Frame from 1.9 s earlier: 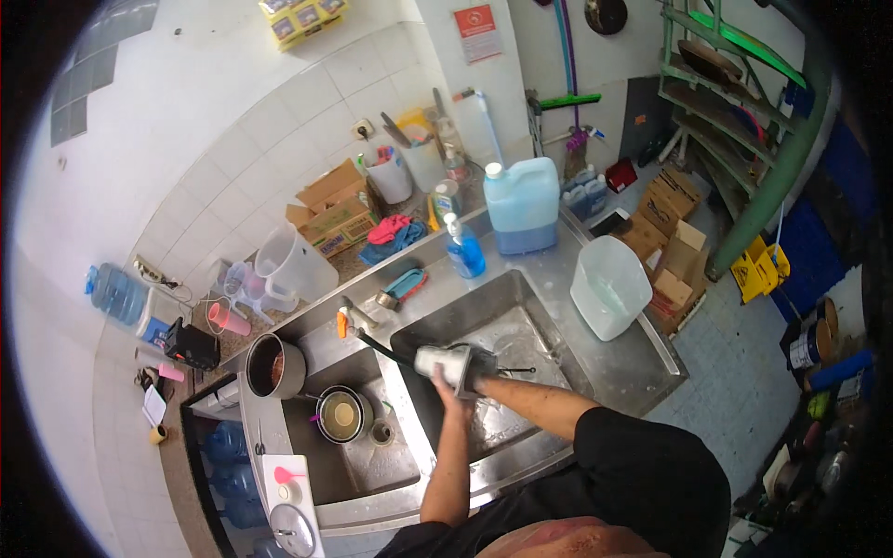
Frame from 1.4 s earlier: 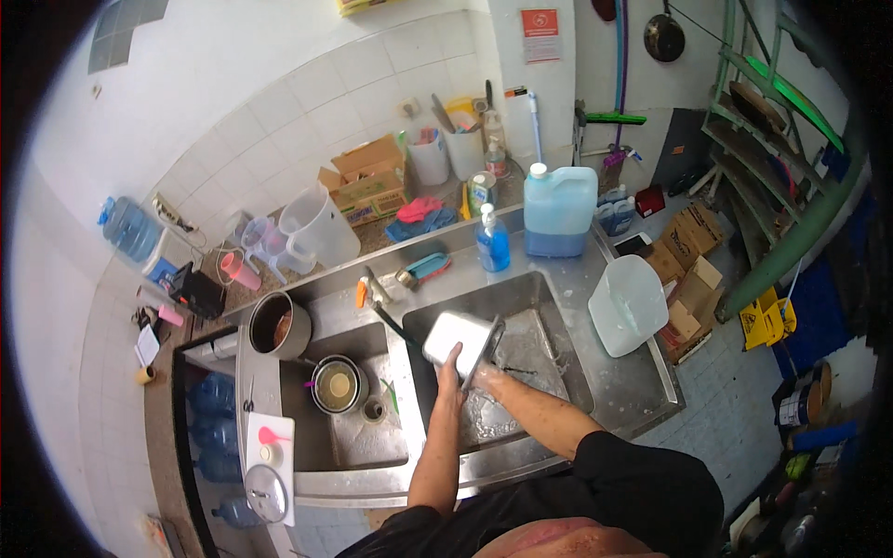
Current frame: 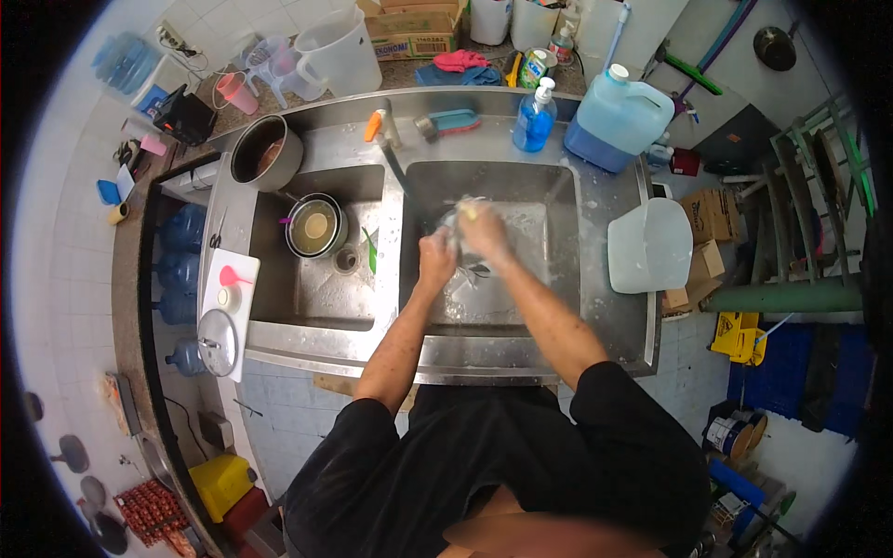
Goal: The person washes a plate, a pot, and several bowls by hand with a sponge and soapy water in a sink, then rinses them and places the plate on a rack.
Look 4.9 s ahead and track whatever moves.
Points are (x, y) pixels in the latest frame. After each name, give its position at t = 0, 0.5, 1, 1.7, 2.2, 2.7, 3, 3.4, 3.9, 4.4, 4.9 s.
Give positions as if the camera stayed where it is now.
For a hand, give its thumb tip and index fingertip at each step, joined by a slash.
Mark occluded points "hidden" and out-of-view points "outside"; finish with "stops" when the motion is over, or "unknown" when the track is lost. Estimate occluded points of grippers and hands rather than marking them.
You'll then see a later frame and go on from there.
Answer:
rectangular steel food pan: (458, 234) (478, 212) (479, 262) (448, 293) (451, 273) (441, 277) stops
yellow sponge: (469, 212) (517, 221) (529, 231) (511, 284) (512, 293) (525, 278) (488, 246) (513, 264) (518, 260) (511, 276) (520, 265)
small black ladle: (534, 264) (534, 264) (514, 270) (497, 275) (492, 282) (486, 256) (491, 265) (501, 283) (507, 283) (506, 284) (475, 288)
left hand: (451, 239)/(452, 237) (440, 226)/(447, 227) (449, 260)/(455, 271) (472, 321)/(459, 300) (482, 292)/(462, 276) (494, 264)/(493, 269) (506, 269)/(506, 268) (503, 287)/(495, 295) (508, 291)/(504, 294) (506, 289)/(498, 296) (457, 303)/(450, 304)
right hand: (463, 213)/(469, 207) (505, 217)/(506, 207) (524, 235)/(528, 235) (518, 282)/(518, 284) (515, 292)/(519, 293) (514, 279)/(513, 275) (495, 247)/(496, 233) (512, 240)/(502, 255) (515, 241)/(508, 251) (499, 257)/(501, 263) (530, 241)/(519, 244)

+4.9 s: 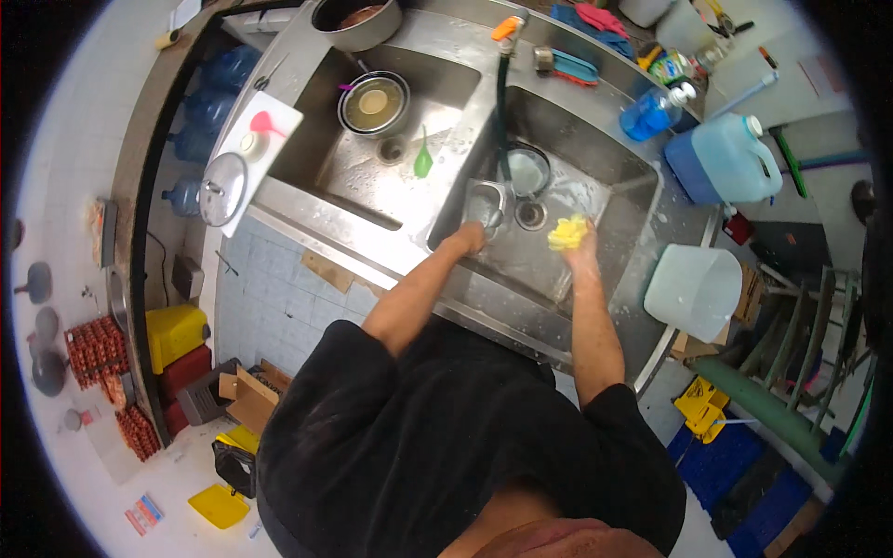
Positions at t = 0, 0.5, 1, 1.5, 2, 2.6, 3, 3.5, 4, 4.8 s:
yellow sponge: (567, 234) (572, 277) (554, 289) (510, 177) (549, 162) (563, 199) (563, 187) (546, 182) (539, 183) (527, 187)
small black ladle: (516, 236) (485, 227) stops
small white bowl: (373, 100) (373, 100) (388, 104) (446, 132) (530, 181) (541, 212) (547, 207) (535, 191) (536, 177) (533, 175)
left hand: (488, 241)/(479, 239) (402, 103)/(388, 100) (378, 91)/(390, 94) (429, 118)/(456, 118) (523, 163)/(548, 167) (533, 179)/(562, 188) (535, 185)/(558, 196) (523, 174)/(545, 177) (523, 161)/(543, 164) (524, 157)/(549, 165)
right hand: (587, 217)/(574, 215) (594, 261)/(581, 259) (574, 274)/(571, 277) (510, 175)/(518, 167) (527, 172)/(533, 162) (546, 219)/(557, 199) (555, 195)/(567, 195) (539, 193)/(545, 181) (528, 171)/(534, 171) (530, 185)/(530, 171)

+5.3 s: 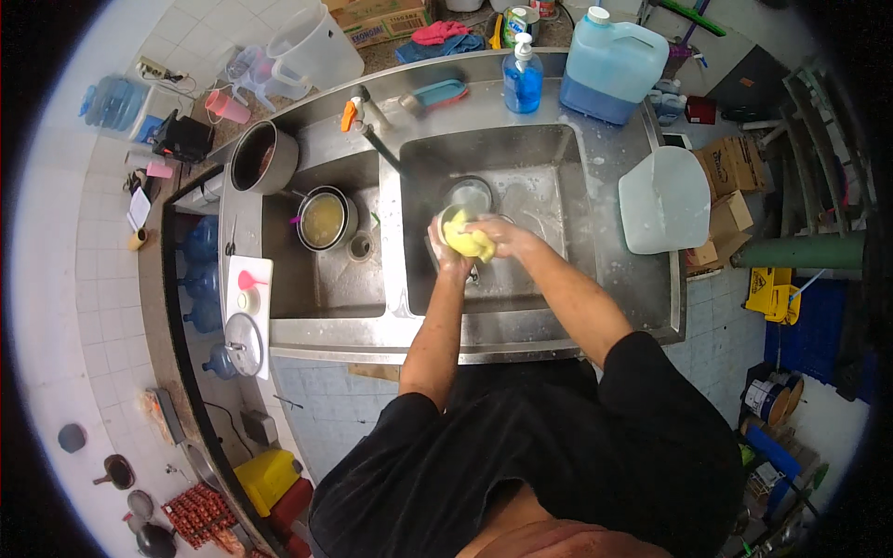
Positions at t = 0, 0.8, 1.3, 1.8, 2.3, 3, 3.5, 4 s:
yellow sponge: (467, 237) (644, 208) (730, 198) (649, 235) (439, 226) (496, 198) (514, 208) (546, 191)
small white bowl: (453, 227) (457, 249) stops
green plastic rice paddle: (375, 220) (375, 220) (375, 220) (380, 233) (363, 201) (471, 227) (500, 265) (501, 246)
left hand: (440, 216)/(464, 208) (428, 242)/(418, 236) (335, 227)/(329, 226) (391, 238)/(399, 230) (400, 235)/(408, 255) (480, 209)/(507, 223) (495, 223)/(516, 229) (505, 244)/(515, 251)
right hand: (473, 225)/(465, 222) (661, 217)/(659, 210) (724, 202)/(724, 196) (636, 222)/(654, 214) (439, 226)/(437, 213) (497, 208)/(499, 192) (501, 222)/(501, 207) (540, 185)/(549, 187)

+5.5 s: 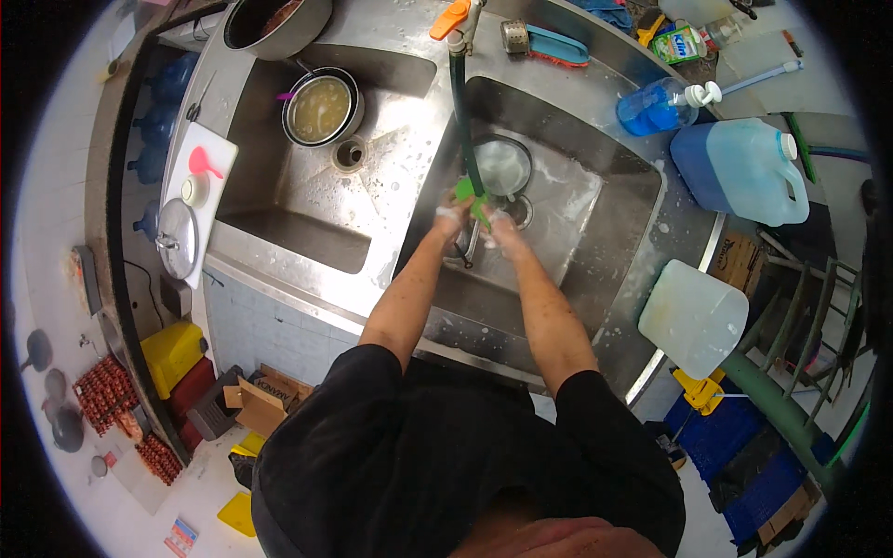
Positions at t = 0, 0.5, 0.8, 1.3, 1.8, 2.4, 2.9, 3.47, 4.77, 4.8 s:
green plastic rice paddle: (472, 199) (516, 202) (509, 200) (478, 174) (511, 169) (512, 219) (479, 203) (499, 192) (509, 229) (526, 228)
left hand: (472, 194)/(466, 184) (495, 179)/(493, 172) (487, 171)/(476, 161) (464, 184)/(459, 181) (510, 209)/(507, 217) (502, 196)/(502, 196) (470, 199)/(466, 186) (497, 204)/(509, 223) (524, 216)/(517, 224) (534, 224)/(527, 236)
right hand: (484, 203)/(475, 218) (500, 219)/(501, 222) (498, 216)/(497, 218) (469, 197)/(471, 192) (500, 184)/(497, 194) (513, 240)/(513, 248) (482, 215)/(485, 216) (499, 192)/(498, 185) (539, 190)/(527, 187) (549, 192)/(539, 189)

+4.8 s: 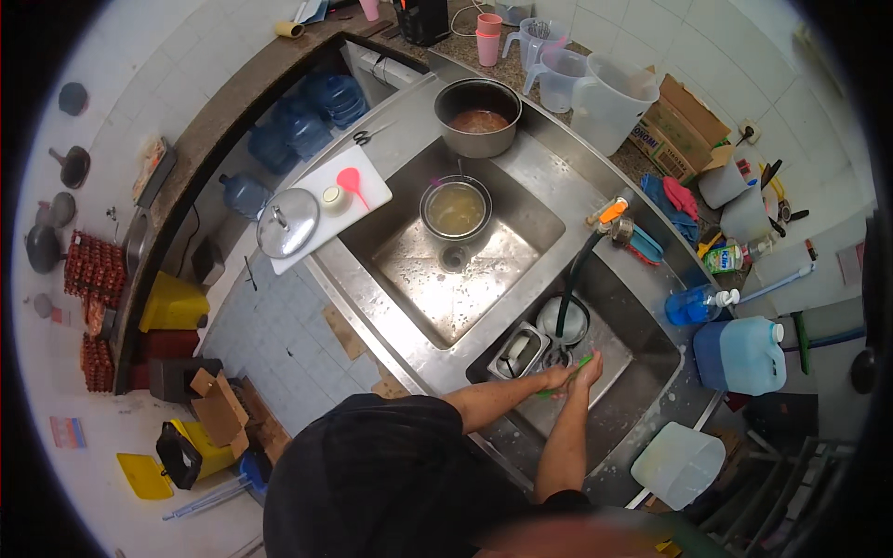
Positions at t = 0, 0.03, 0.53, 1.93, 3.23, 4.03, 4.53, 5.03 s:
green plastic rice paddle: (569, 374) (582, 378) (361, 183) (344, 204) stops
steel mixing bowl: (456, 209) (456, 209) (456, 209) (456, 209) (477, 213) (492, 202) (504, 201) (531, 251)
left hand: (584, 369)/(573, 374) (588, 377)/(577, 385) (368, 206)/(372, 212) (466, 250)/(459, 243) (447, 221)/(443, 219) (476, 200)/(481, 197) (480, 208)/(486, 206) (478, 237)/(485, 220)
right hand: (603, 354)/(594, 350) (609, 359)/(602, 354) (581, 386)/(578, 384) (569, 342)/(561, 339) (538, 378)/(538, 374) (543, 397)/(546, 393) (554, 412)/(557, 408) (566, 399)/(572, 391)

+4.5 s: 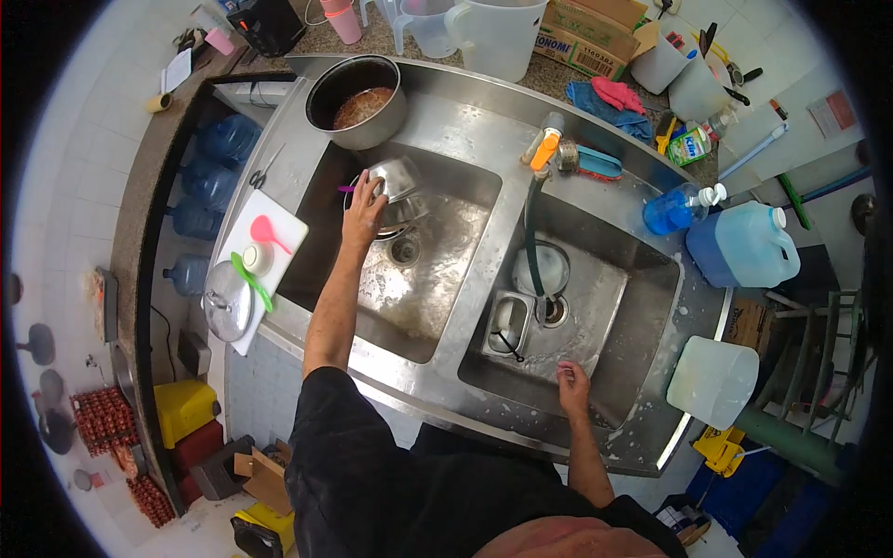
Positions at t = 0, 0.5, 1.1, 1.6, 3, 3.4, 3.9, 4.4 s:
steel mixing bowl: (396, 188) (445, 249) (588, 353) (603, 298) (625, 296) stops
steel bowl with brown residue: hidden hidden hidden (558, 345) (560, 340) (566, 314) (554, 370) (551, 366)
steel bowl with orange residue: hidden hidden hidden hidden hidden (577, 343) (580, 334) (595, 336)
left hand: (378, 205)/(383, 201) (380, 254)/(376, 232) (545, 349)/(540, 345) (532, 341)/(526, 337) (540, 339)/(531, 336) (550, 335)/(560, 339) (528, 368)/(531, 355) (528, 356)/(525, 344)
right hand: (559, 370)/(560, 365) (563, 362)/(566, 349) (606, 360)/(610, 336) (607, 313)/(621, 296) (582, 339)/(582, 340) (582, 338)/(587, 329) (572, 362)/(572, 353) (586, 358)/(586, 358)

